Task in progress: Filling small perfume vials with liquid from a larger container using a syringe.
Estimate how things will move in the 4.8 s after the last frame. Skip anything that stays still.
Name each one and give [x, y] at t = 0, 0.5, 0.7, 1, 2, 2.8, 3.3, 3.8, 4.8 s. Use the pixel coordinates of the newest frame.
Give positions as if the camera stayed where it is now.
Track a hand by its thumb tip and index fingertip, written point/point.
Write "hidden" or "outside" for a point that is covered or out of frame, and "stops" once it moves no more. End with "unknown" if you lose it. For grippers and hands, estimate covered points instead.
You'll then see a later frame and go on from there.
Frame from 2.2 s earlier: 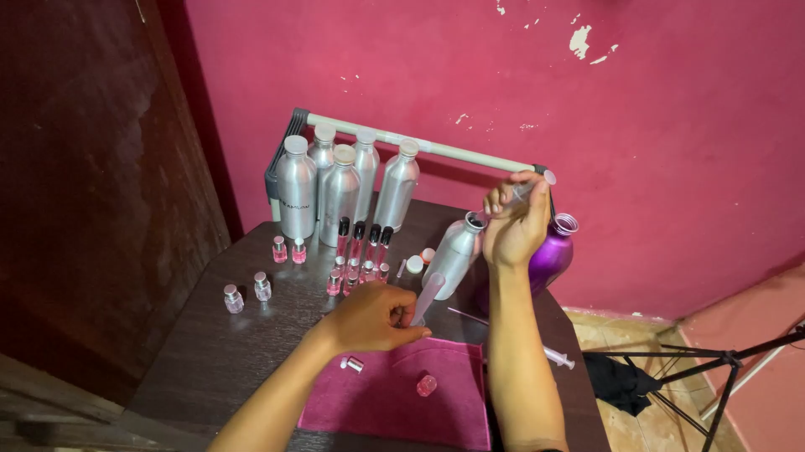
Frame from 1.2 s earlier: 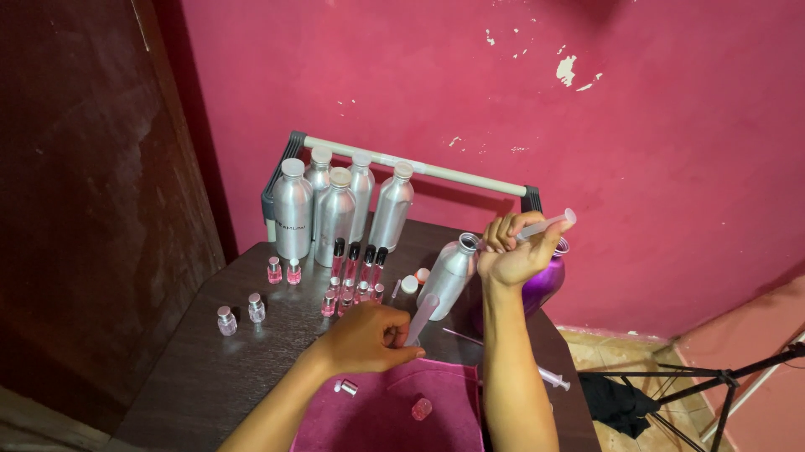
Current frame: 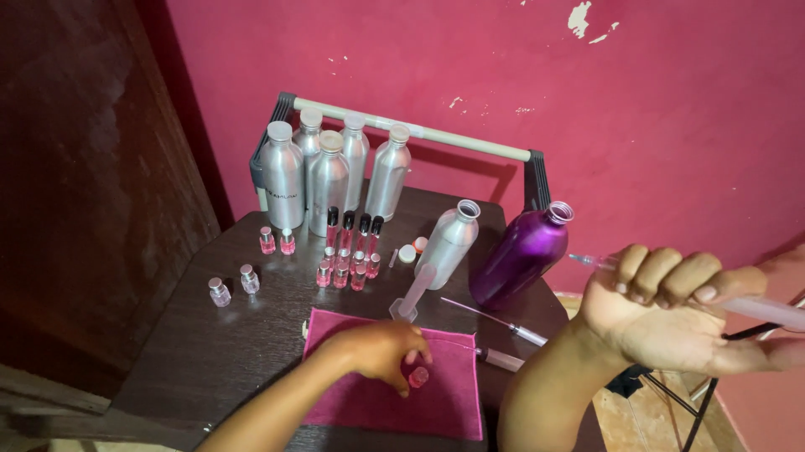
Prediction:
clear plastic syringe with needle: [698, 291] [730, 330] [754, 358] [748, 377] [598, 319] [540, 285] [531, 278] [531, 278] [540, 272]
small open glass vial of pink perfume: [418, 377] [427, 371] [435, 336] [460, 316] [438, 323] [436, 320] [435, 320] [441, 319] [444, 320]
left hand: [403, 397]/[426, 365] [423, 388]/[429, 377] [439, 352]/[446, 343] [467, 337]/[471, 300] [451, 339]/[451, 311] [451, 337]/[452, 307] stops
right hand: [789, 357]/[700, 303] outside/[723, 351] outside/[754, 377] outside/[749, 402] [709, 335]/[583, 340] [648, 278]/[533, 308] [627, 257]/[526, 303] [630, 256]/[524, 302] [628, 247]/[542, 295]

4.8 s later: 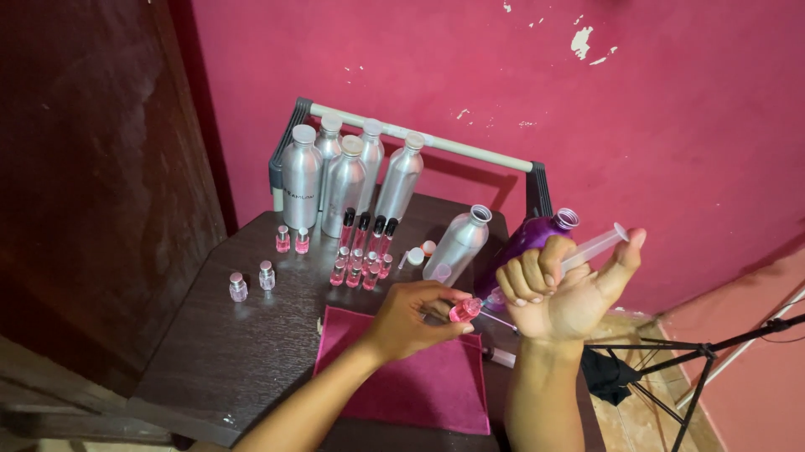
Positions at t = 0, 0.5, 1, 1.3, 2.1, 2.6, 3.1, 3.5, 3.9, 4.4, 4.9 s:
clear plastic syringe with needle: [557, 265] [559, 267] [559, 268] [558, 267] [555, 267] [551, 265] [552, 265] [562, 292] [559, 306] [552, 302] [542, 302]
small open glass vial of pink perfume: [464, 310] [464, 311] [465, 311] [465, 311] [465, 312] [465, 309] [466, 307] [478, 325] [478, 334] stops
left hand: [468, 330]/[469, 296] [468, 329]/[469, 296] [469, 331]/[470, 295] [470, 331]/[471, 296] [469, 331]/[468, 298] [472, 326]/[472, 295] [476, 321]/[473, 294] [483, 337]/[482, 313] [483, 342]/[484, 324] [479, 339]/[478, 321] [478, 341]/[475, 325]
right hand: [637, 243]/[559, 285] [639, 247]/[560, 288] [641, 247]/[560, 289] [639, 247]/[558, 289] [633, 242]/[560, 286] [629, 239]/[554, 283] [628, 243]/[551, 282] [629, 282]/[565, 305] [617, 297]/[562, 320] [610, 294]/[554, 317] [599, 286]/[543, 315]

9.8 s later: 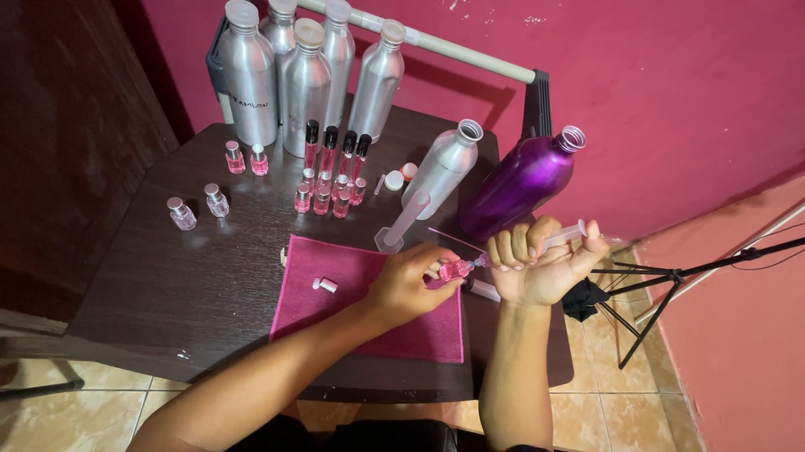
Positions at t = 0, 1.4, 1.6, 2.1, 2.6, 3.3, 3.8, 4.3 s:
right hand: [597, 228]/[539, 258] [591, 229]/[541, 258] [592, 229]/[541, 258] [589, 230]/[540, 258] [590, 227]/[540, 242] [584, 221]/[549, 230] [589, 225]/[552, 239] [591, 229]/[551, 246]

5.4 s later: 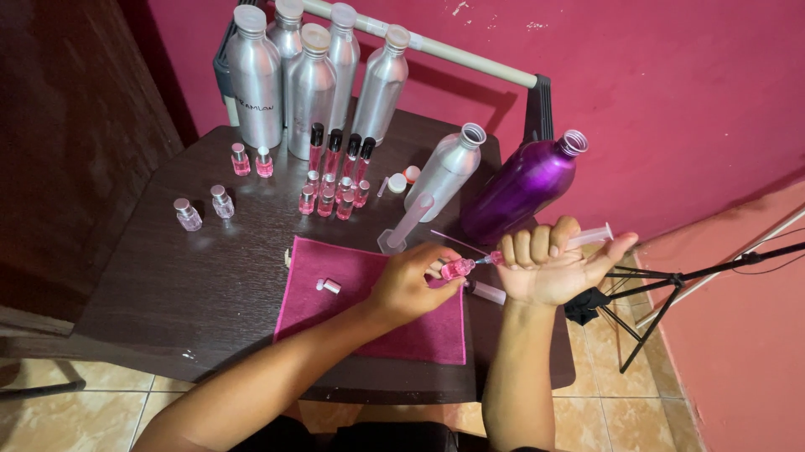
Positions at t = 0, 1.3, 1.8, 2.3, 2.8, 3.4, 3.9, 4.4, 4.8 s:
clear plastic syringe with needle: [547, 246] [563, 252] [563, 252] [561, 252] [559, 252] [536, 243] [526, 235] stops
right hand: [621, 240]/[561, 257] [632, 253]/[589, 265] [632, 250]/[589, 265] [631, 244]/[590, 266] [626, 243]/[590, 265] [599, 240]/[562, 244] [571, 225]/[546, 228] [574, 221]/[545, 226] [579, 222]/[549, 233]

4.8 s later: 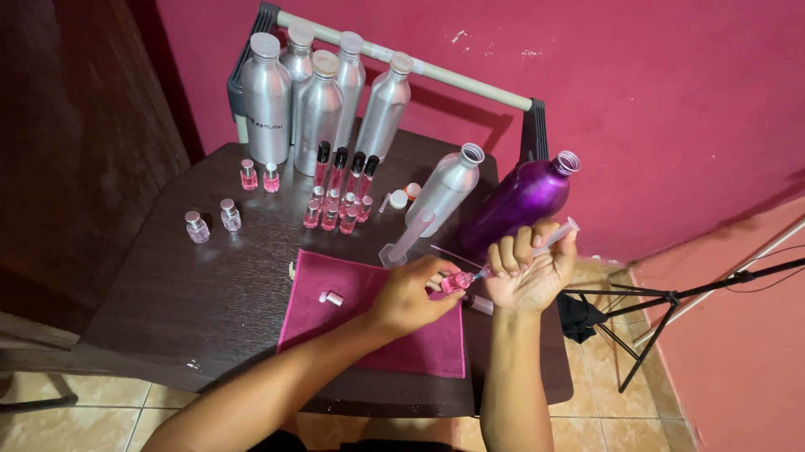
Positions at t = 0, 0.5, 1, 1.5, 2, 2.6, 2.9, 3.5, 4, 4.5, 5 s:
clear plastic syringe with needle: [528, 250] [529, 249] [538, 255] [552, 258] [549, 261] [551, 263] [550, 260] [548, 264] [529, 258] [493, 243] [486, 248]
small open glass vial of pink perfume: [457, 281] [455, 281] [453, 279] [451, 278] [453, 280] [453, 281] [453, 281] [451, 280] [439, 284] [439, 287] [432, 286]
left hand: [460, 292]/[458, 271] [458, 291]/[456, 271] [456, 287]/[454, 268] [456, 288]/[453, 269] [456, 290]/[454, 272] [455, 290]/[453, 270] [457, 290]/[454, 271] [453, 295]/[450, 273] [445, 295]/[449, 275] [449, 297]/[448, 274] [439, 296]/[437, 276]
right hand: [573, 237]/[545, 247] [574, 237]/[542, 251] [608, 247]/[558, 260] [615, 255]/[577, 266] [612, 254]/[577, 268] [613, 251]/[580, 270] [609, 248]/[578, 268] [601, 249]/[575, 269] [586, 243]/[550, 255] [536, 220]/[508, 215] [523, 233]/[505, 229]

